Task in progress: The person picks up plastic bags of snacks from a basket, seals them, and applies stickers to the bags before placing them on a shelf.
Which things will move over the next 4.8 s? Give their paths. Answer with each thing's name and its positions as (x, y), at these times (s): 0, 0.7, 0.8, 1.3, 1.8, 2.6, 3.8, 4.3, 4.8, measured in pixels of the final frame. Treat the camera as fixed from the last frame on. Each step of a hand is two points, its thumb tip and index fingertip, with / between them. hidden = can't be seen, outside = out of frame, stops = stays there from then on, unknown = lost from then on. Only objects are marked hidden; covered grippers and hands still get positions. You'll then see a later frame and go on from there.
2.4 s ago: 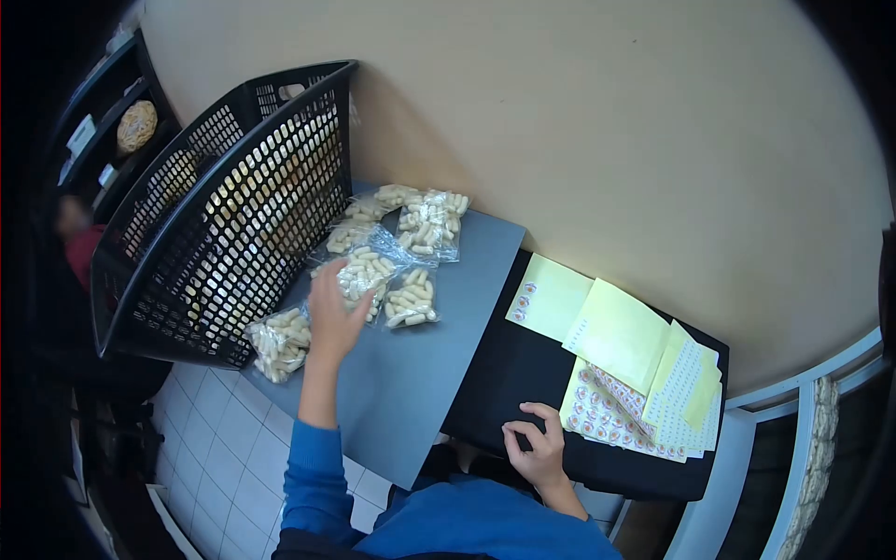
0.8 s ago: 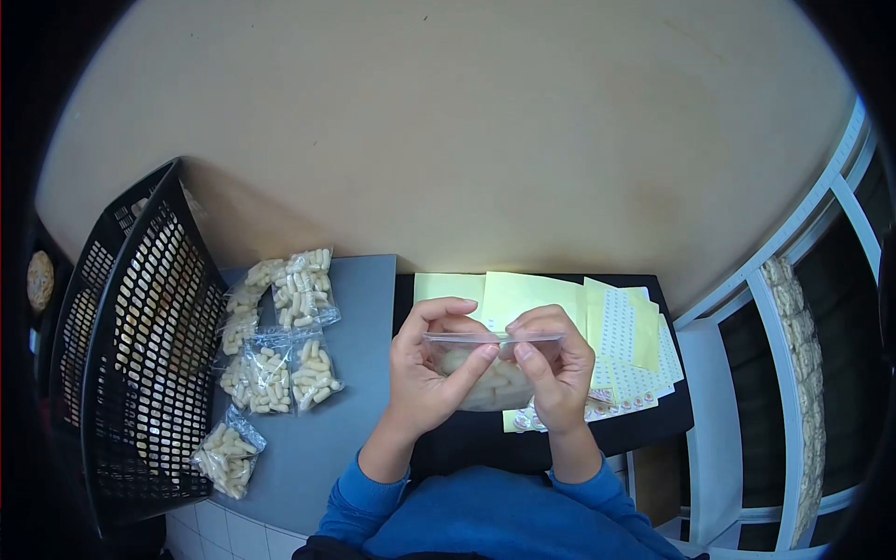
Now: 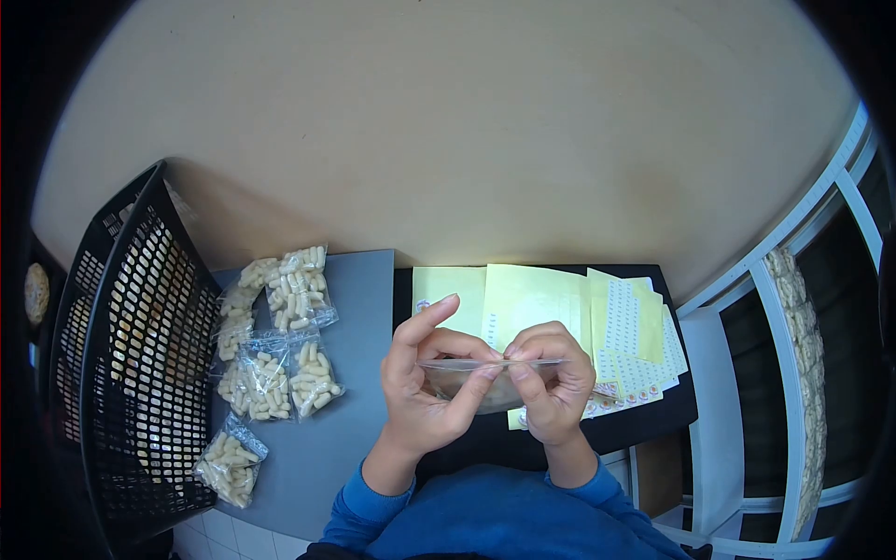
clear zip bag of snacks: (490, 384) (480, 374) (481, 375) (481, 372) (479, 366) (503, 356) (473, 359) (494, 352) (454, 415)
left hand: (492, 364)/(451, 298) (493, 362)/(417, 268) (494, 360)/(414, 267) (494, 357)/(419, 271) (489, 349)/(413, 266) (483, 344)/(428, 262) (480, 344)/(427, 268) (472, 335)/(422, 255) (452, 370)/(456, 347)
right hand: (508, 366)/(517, 358) (512, 362)/(514, 346) (517, 364)/(516, 346) (509, 358)/(517, 351) (521, 348)/(522, 342) (522, 345)/(533, 332) (502, 342)/(505, 343) (517, 331)/(522, 334) (567, 328)/(565, 322)

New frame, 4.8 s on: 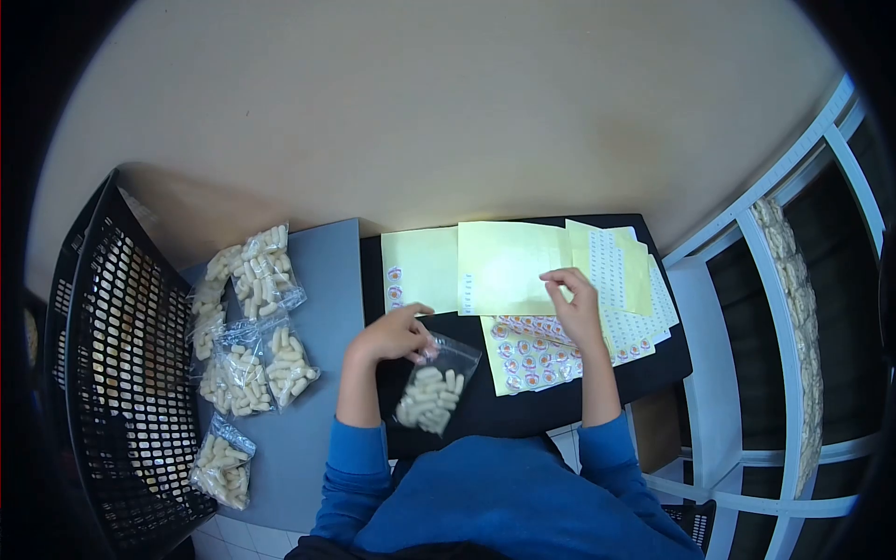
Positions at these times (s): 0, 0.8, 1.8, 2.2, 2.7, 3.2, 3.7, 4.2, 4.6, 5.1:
clear zip bag of snacks: (435, 388) (441, 387) (441, 387) (441, 387) (441, 387) (441, 387) (441, 387) (441, 387) (441, 387) (441, 365)
yellow backing sheet with round stickers: (421, 270) (421, 270) (421, 238) (419, 233) (419, 234) (417, 240) (421, 264) (422, 265) (415, 268) (401, 252)
round logo sticker: (395, 274) (395, 274) (395, 274) (403, 250) (403, 254) (404, 256) (411, 254) (425, 238) (441, 201) (529, 241)
left hand: (429, 339)/(431, 314) (367, 266)/(363, 260) (410, 280)/(409, 270) (411, 278)/(411, 271) (411, 279)/(413, 274) (410, 287)/(408, 274) (408, 287)/(404, 274) (406, 288)/(400, 273) (415, 301)/(388, 275) (443, 355)/(434, 329)
right hand: (547, 285)/(545, 278) (427, 314)/(424, 282) (430, 271)/(432, 259) (416, 273)/(418, 264) (417, 272)/(416, 262) (417, 265)/(420, 262) (424, 255)/(427, 253) (435, 241)/(437, 241) (476, 208)/(451, 212) (543, 257)/(529, 250)

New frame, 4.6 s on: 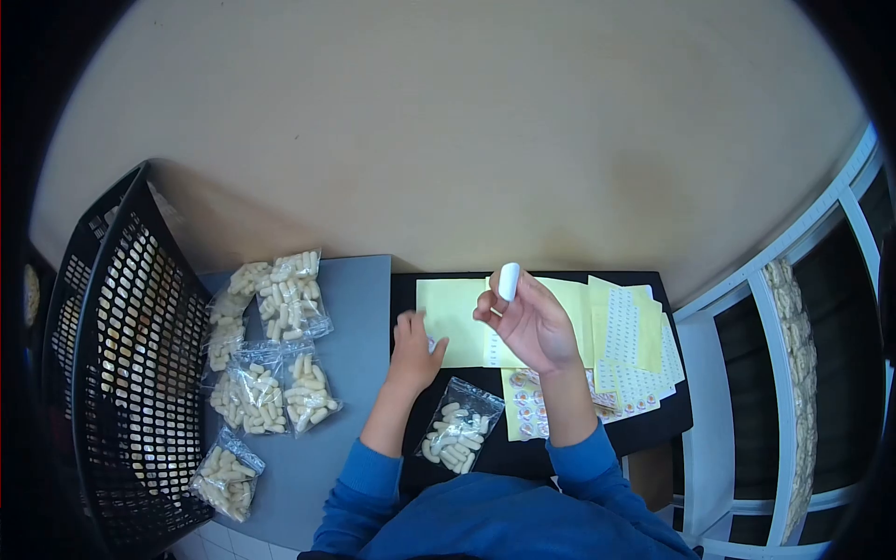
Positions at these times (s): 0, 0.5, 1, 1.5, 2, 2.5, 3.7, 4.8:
clear zip bag of snacks: (459, 428) (465, 411) (507, 341) (492, 340) (482, 329) (489, 338) (481, 372) (471, 411)
round logo sticker: (510, 281) (601, 343) (552, 387) (515, 372) (504, 362) (507, 366) (482, 378) hidden
yellow backing sheet with small white labels: (552, 316) (552, 316) (552, 316) (552, 316) (552, 316) (552, 316) (543, 321) (506, 325)
left hand: (442, 345)/(418, 317) (468, 401)/(460, 376) (487, 328)/(501, 291) (478, 329)/(494, 290) (498, 350)/(488, 294) (501, 343)/(485, 292) (481, 375)/(468, 325) (515, 363)/(516, 351)
right hand: (525, 277)/(501, 278) (585, 333)/(573, 326) (538, 382)/(543, 376) (521, 377)/(523, 365) (508, 386)/(509, 370) (513, 363)/(550, 311) (515, 364)/(511, 335) (520, 354)/(526, 339)

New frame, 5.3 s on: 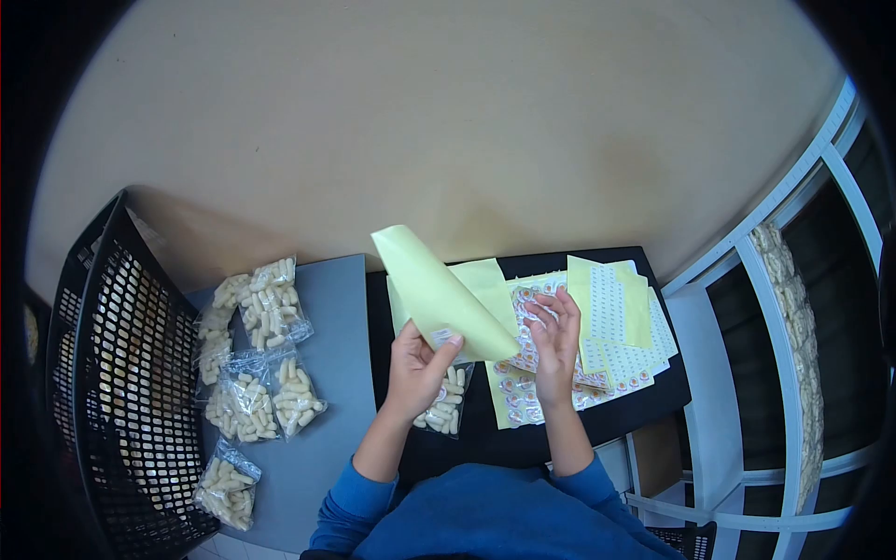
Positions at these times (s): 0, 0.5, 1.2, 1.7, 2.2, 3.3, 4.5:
clear zip bag of snacks: (442, 400) (442, 400) (439, 389) (480, 349) (483, 353) (478, 367) (626, 434)
round logo sticker: hidden (434, 393) (446, 395) (475, 363) (493, 366) (480, 383) (570, 439)
yellow backing sheet with small white labels: (441, 298) (487, 294) (505, 300) (494, 300) stops
small white label: (529, 307) hidden hidden (549, 281) (476, 313) (464, 328) (524, 371)
left hand: (457, 341)/(455, 317) (434, 331)/(413, 293) (433, 374)/(431, 362) (448, 322)/(463, 306) (473, 333)/(482, 306) (455, 328)/(460, 338) (505, 361)/(519, 368)
right hand: (532, 330)/(545, 298) (525, 317)/(578, 280) (531, 314)/(553, 269) (550, 288)/(550, 283) (492, 316)/(495, 314) (476, 327)/(503, 302) (554, 437)/(597, 380)

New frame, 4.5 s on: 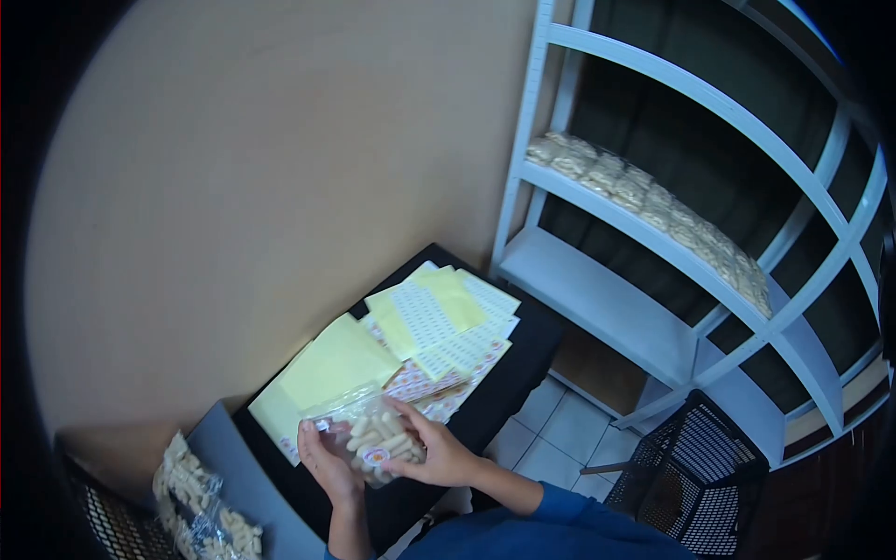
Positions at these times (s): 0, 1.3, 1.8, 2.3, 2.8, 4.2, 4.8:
clear zip bag of snacks: (367, 435) (667, 197) (654, 184) (650, 181) (648, 182) hidden hidden
left hand: (306, 425)/(322, 423) (383, 390)/(360, 386) (388, 399)/(365, 395) (390, 393)/(371, 389) (389, 392)/(371, 388) outside outside
right hand: (387, 459)/(388, 394) (667, 194)/(671, 191) (643, 180)/(641, 177) (638, 177)/(639, 174) (638, 178)/(640, 173) (405, 515)/(387, 513) (292, 544)/(265, 516)

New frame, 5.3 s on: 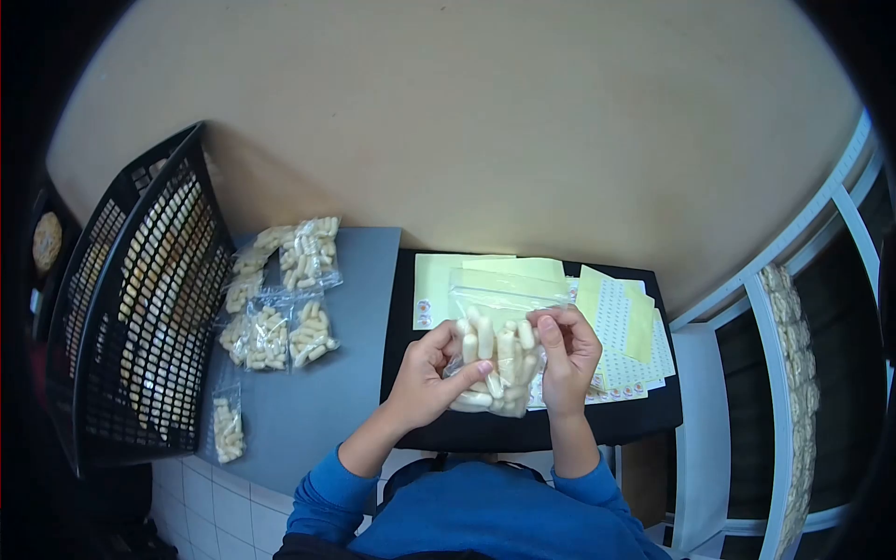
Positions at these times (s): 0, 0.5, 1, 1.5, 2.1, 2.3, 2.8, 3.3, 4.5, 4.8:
clear zip bag of snacks: (500, 350) (514, 302) (486, 300) (486, 303) (474, 296) (470, 292) (465, 296) (465, 294) (471, 284) (457, 287)
left hand: (492, 373)/(480, 330) (514, 312)/(510, 271) (483, 284)/(475, 262) (481, 287)/(471, 253) (470, 283)/(451, 250) (470, 281)/(443, 228) (467, 282)/(436, 221) (466, 278)/(428, 219) (440, 267)/(399, 206) (452, 274)/(423, 220)
right hand: (538, 321)/(534, 320) (551, 272)/(550, 265) (506, 288)/(508, 282) (502, 293)/(507, 286) (490, 288)/(496, 279) (486, 284)/(492, 276) (478, 288)/(485, 281) (482, 282)/(488, 274) (507, 281)/(513, 263) (476, 277)/(481, 269)

